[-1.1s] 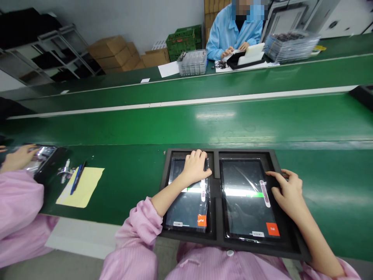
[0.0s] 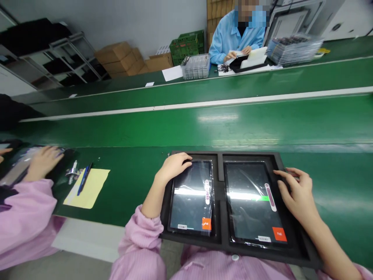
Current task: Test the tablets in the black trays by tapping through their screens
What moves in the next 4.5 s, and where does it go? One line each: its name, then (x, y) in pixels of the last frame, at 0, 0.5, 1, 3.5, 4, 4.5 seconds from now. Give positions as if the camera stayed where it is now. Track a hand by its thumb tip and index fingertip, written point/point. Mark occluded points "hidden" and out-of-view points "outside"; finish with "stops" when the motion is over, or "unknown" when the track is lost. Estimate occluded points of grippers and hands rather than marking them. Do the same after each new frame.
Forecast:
black foam tray with two tablets: (222, 204) (217, 199) (216, 195) (211, 161) (212, 128) (212, 128)
left hand: (192, 163)/(193, 161) (186, 177)/(190, 162) (184, 178)/(189, 161) unknown
right hand: (280, 181)/(273, 173) (245, 169)/(250, 162) (246, 161)/(251, 154) (269, 170)/(269, 157) (250, 217)/(241, 206) (256, 207)/(246, 193)

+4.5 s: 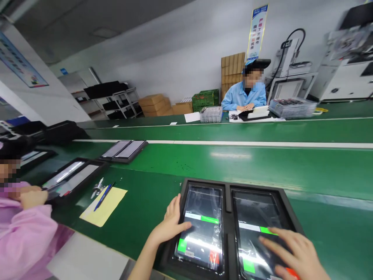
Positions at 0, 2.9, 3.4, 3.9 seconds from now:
flat black tray with two tablets: (124, 150) (124, 150) (137, 151) (143, 145)
left hand: (190, 222)/(182, 194) (163, 161)/(167, 164) (137, 167)/(147, 164) (153, 156)/(152, 157)

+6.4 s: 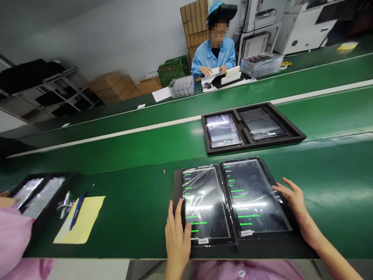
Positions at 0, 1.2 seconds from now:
right hand: (295, 216)/(269, 190) (286, 218)/(274, 197)

